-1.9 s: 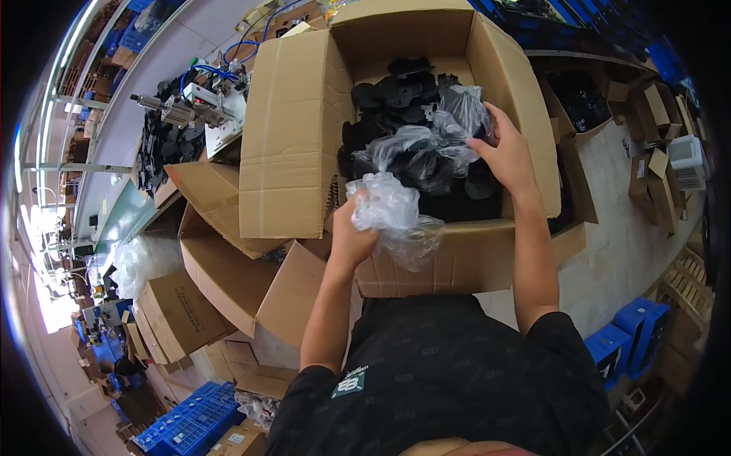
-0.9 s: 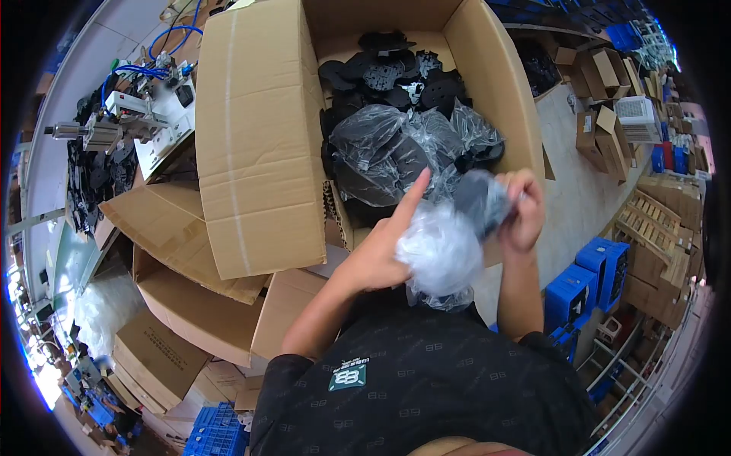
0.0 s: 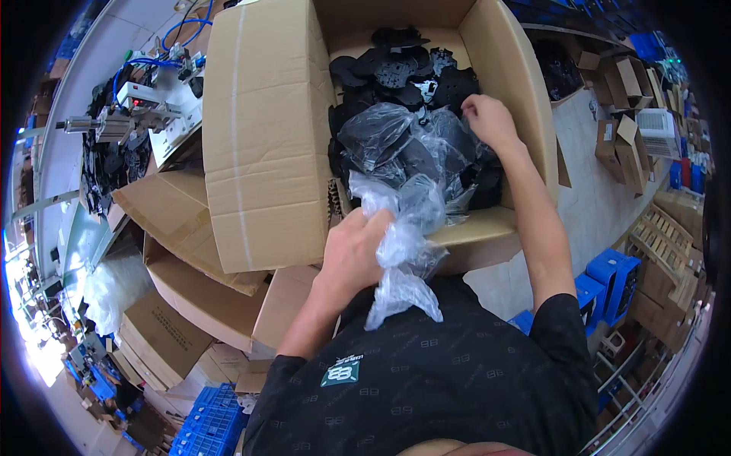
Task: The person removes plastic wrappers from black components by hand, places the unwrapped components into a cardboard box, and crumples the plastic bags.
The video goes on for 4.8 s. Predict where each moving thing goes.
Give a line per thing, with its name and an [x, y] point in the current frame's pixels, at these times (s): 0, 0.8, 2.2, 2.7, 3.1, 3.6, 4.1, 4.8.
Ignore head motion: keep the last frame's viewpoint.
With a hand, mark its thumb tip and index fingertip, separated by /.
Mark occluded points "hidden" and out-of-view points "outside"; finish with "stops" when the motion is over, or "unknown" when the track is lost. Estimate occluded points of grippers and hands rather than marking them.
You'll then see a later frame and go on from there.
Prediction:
crumpled wad of clear plastic bags: [402, 253] [412, 325] [407, 269] [406, 274] [405, 275] [405, 274] [397, 277] [380, 284]
clear plastic bag: [459, 128] [472, 78] hidden hidden hidden hidden hidden hidden
clear plastic bag: [434, 160] [434, 160] [487, 114] [486, 169] [457, 208] [416, 141] [448, 102] [461, 134]
clear plastic bag: [377, 128] [377, 128] [377, 128] [377, 128] [377, 128] [366, 121] [411, 41] [412, 85]
left hand: [396, 245]/[387, 226] [370, 367]/[416, 332] [385, 297]/[408, 229] [385, 298]/[410, 256] [389, 303]/[412, 261] [395, 302]/[412, 259] [388, 303]/[403, 263] [369, 307]/[382, 269]
right hand: [468, 113]/[468, 108] [500, 58]/[498, 54] [556, 102]/[558, 99] [496, 135]/[500, 106] [447, 199]/[453, 190] [384, 157]/[369, 148] [446, 45]/[445, 33] [442, 55]/[439, 46]

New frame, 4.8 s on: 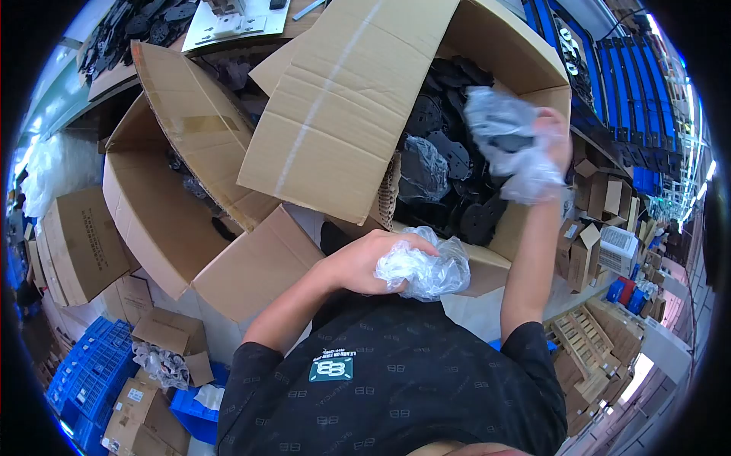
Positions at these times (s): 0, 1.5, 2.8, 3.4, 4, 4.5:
crumpled wad of clear plastic bags: [425, 267] [414, 271] [344, 388] [273, 391] [189, 344] [180, 371]
clear plastic bag: [533, 177] [497, 204] hidden hidden hidden hidden
clear plastic bag: [498, 121] [486, 143] hidden hidden hidden hidden
clear plastic bag: [424, 168] [453, 133] hidden hidden hidden hidden
left hand: [403, 287]/[433, 254] [394, 293]/[425, 258] [317, 372]/[325, 339] [279, 395]/[271, 384] [193, 379]/[195, 358] [181, 378]/[178, 369]
right hand: [542, 118]/[540, 110] [505, 149]/[509, 149] [362, 417]/[338, 407] [274, 400]/[261, 383] [183, 342]/[179, 327] [180, 380]/[170, 351]

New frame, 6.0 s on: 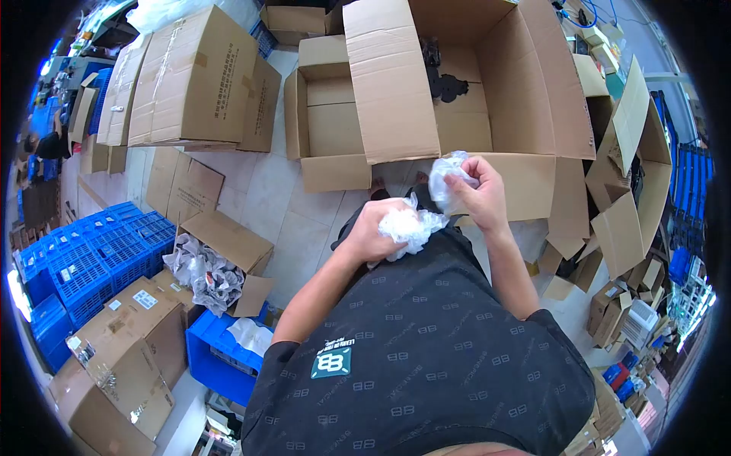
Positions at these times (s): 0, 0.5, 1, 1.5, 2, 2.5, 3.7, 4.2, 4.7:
crumpled wad of clear plastic bags: [411, 223] [416, 196] [371, 174] [362, 146] [323, 148] [246, 333] hidden hidden hidden
left hand: [410, 241]/[421, 220] [411, 231]/[412, 186] [356, 166]/[358, 139] [348, 156]/[348, 133] [328, 231]/[320, 187] [249, 325]/[234, 322] [303, 344]/[308, 339] [386, 250]/[385, 244] [515, 186]/[525, 164]
right hand: [447, 177]/[458, 177] [438, 194]/[435, 194] [376, 226]/[370, 202] [378, 186]/[371, 193] [347, 166]/[340, 164] [272, 341]/[268, 346] [155, 420]/[157, 424] outside [593, 412]/[621, 412]

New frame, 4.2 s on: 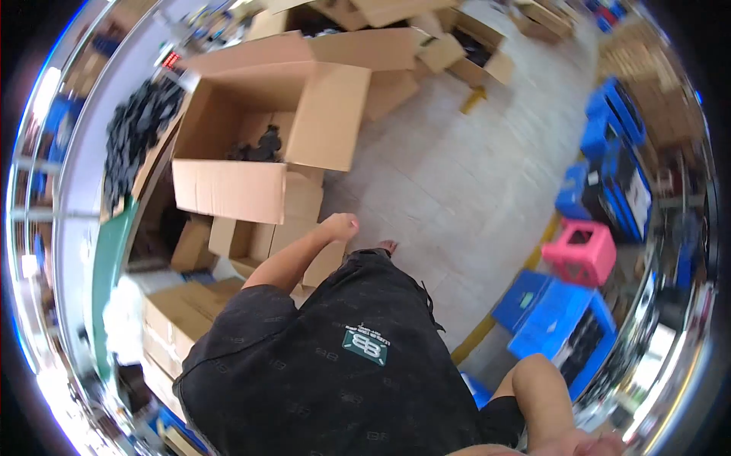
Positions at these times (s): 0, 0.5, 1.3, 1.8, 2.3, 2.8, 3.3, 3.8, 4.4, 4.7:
large open cardboard box: [251, 125] [251, 125] [256, 127] [265, 129] [269, 130] [276, 131] [266, 132] [261, 120] stops
stack of flat black components: [268, 142] [268, 142] [280, 138] [295, 133] [262, 159] [267, 164] [255, 133] [259, 42] outside outside
clear plastic bag: hidden hidden hidden [276, 174] [269, 166] [261, 157] [252, 147] [245, 71] [243, 2] [292, 118]
left hand: [360, 232]/[358, 232] [304, 108]/[286, 99] [331, 135]/[325, 131] [321, 132]/[319, 127] [322, 132]/[321, 128] [328, 134]/[326, 129] [327, 130]/[320, 124] [229, 76]/[228, 76] outside [264, 88]/[267, 81]
right hand: outside outside [289, 138]/[279, 130] [286, 136]/[289, 129] [263, 163]/[257, 149] [273, 164]/[260, 154] [257, 134]/[253, 123] [257, 32]/[247, 34] outside outside

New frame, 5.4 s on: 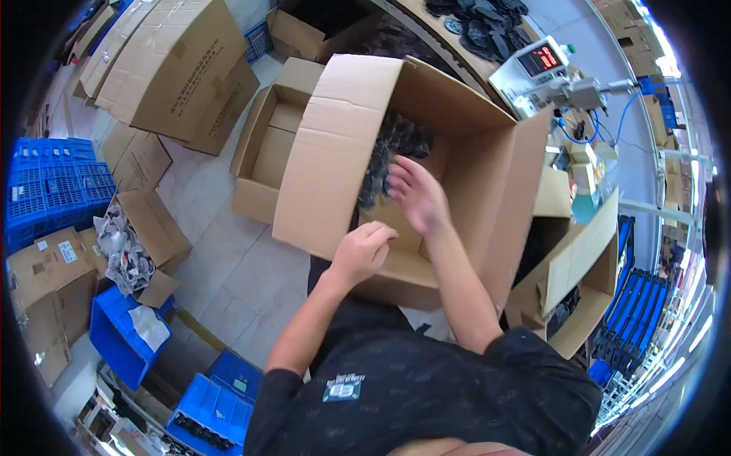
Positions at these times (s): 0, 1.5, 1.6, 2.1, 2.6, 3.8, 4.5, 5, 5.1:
large open cardboard box: [428, 177] [519, 255] stops
bunch of clear plastic component bags: [405, 137] [395, 133] [395, 137] [396, 138] [438, 132] [587, 334] [586, 335] [553, 369] [557, 371]
left hand: [386, 243]/[394, 239] [386, 126]/[380, 112] [383, 125]/[377, 112] [388, 126]/[388, 113] [427, 127]/[435, 102] [578, 337]/[592, 324] [602, 304]/[605, 302] [579, 305]/[580, 295] [587, 310]/[588, 300]
right hand: [423, 178]/[405, 172] [410, 135]/[411, 135] [413, 138]/[408, 138] [407, 143]/[406, 134] [443, 148]/[446, 122] [577, 345]/[592, 339] [584, 358]/[581, 355] [570, 368]/[572, 365] [572, 367]/[575, 363]

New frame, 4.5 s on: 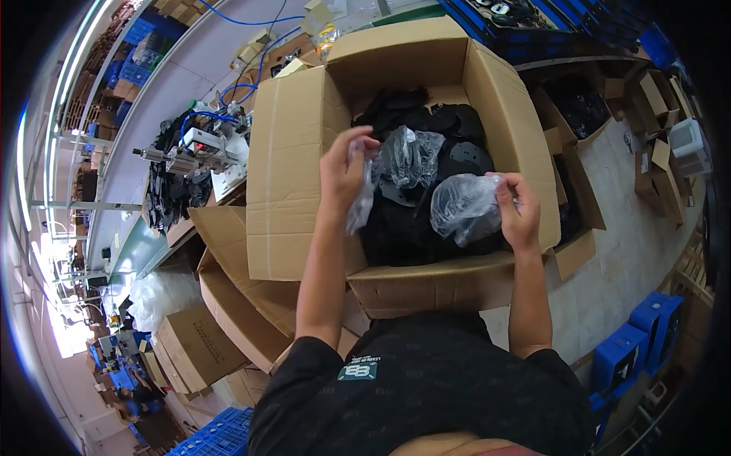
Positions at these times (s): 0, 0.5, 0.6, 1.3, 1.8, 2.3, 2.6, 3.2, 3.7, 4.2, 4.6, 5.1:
large open cardboard box: [246, 302] [246, 302] [246, 302] [246, 302] [246, 302] [246, 302] [246, 302] [246, 302] [247, 297] [248, 298] [234, 310] [195, 373]
bunch of clear plastic component bags: [428, 182] [522, 231] [523, 232] [420, 152] [455, 239] [330, 318] [289, 388] [278, 380] [278, 352] [280, 349] [276, 353] [210, 376]
bagged stack of black components: [295, 273] [295, 273] [295, 273] [295, 273] [295, 273] [295, 273] [295, 273] [294, 279] [298, 265] [292, 268] [273, 261] [243, 286]
left hand: [362, 146]/[368, 132] [426, 143]/[415, 135] [425, 137]/[411, 131] [351, 110]/[342, 116] [437, 237]/[440, 228] [348, 359]/[344, 340] [253, 403]/[239, 373] [279, 377]/[273, 371] [281, 351]/[276, 347] [283, 351]/[278, 347] [277, 347]/[274, 349] [209, 374]/[198, 359]
right hand: [497, 184]/[495, 183] [538, 200]/[534, 192] [535, 195]/[530, 185] [498, 168]/[486, 147] [451, 228]/[454, 213] [351, 344]/[335, 314] [288, 388]/[280, 378] [272, 293]/[275, 285] [283, 278]/[286, 265] [274, 288]/[278, 270] [250, 275]/[252, 270] [210, 348]/[193, 332]

